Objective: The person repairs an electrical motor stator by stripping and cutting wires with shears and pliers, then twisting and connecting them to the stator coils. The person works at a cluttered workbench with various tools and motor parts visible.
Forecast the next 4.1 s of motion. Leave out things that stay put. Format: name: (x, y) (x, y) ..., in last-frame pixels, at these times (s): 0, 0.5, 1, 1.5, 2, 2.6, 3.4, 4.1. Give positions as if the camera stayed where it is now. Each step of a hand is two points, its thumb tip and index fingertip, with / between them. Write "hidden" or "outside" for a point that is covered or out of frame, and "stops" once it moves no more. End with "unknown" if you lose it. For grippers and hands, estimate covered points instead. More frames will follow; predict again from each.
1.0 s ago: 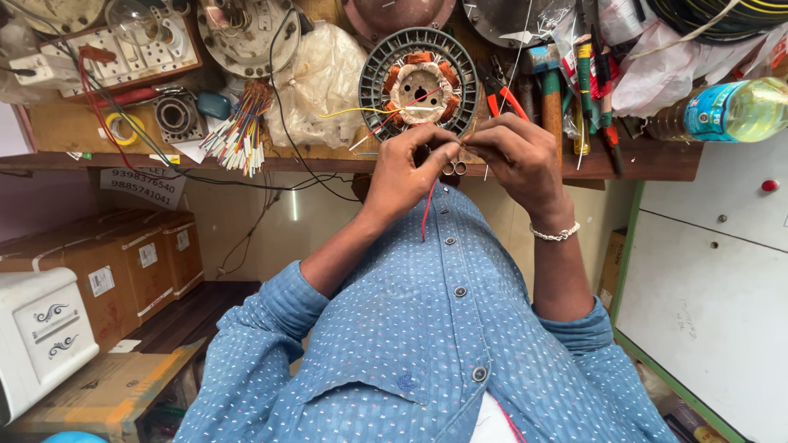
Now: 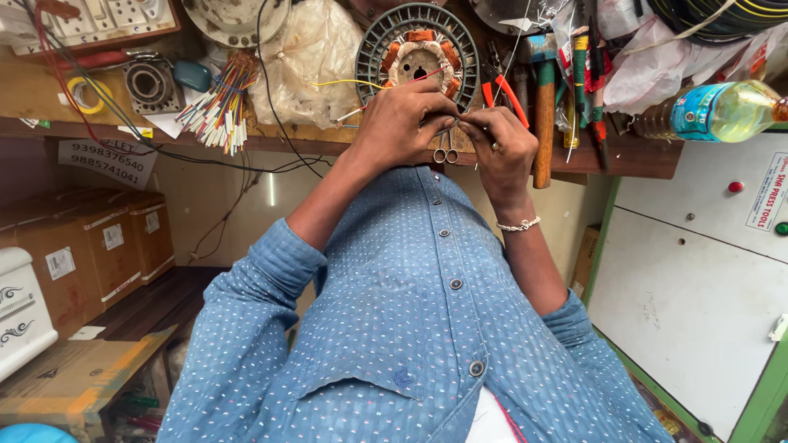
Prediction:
right hand: (461, 121)/(467, 115) (462, 116)/(471, 112) (469, 116)/(463, 122) (473, 110)/(476, 105) (473, 117)/(474, 103) (463, 113)/(469, 110) (463, 134)/(478, 109) (481, 118)/(490, 97)

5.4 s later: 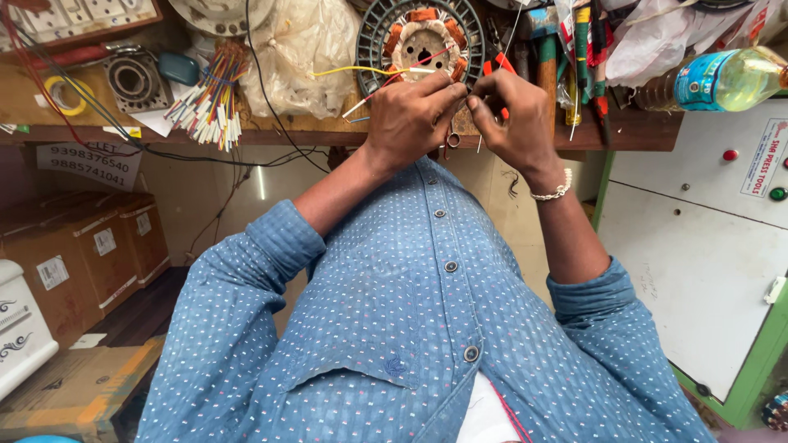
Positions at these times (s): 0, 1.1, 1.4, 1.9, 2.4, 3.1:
short red lead wire: (458, 103) (457, 121) (455, 129) stops
right hand: (472, 98)/(480, 94) (486, 97)/(487, 79) (475, 97)/(486, 92) (471, 101)/(496, 74) (482, 91)/(483, 95) (478, 92)/(489, 90)

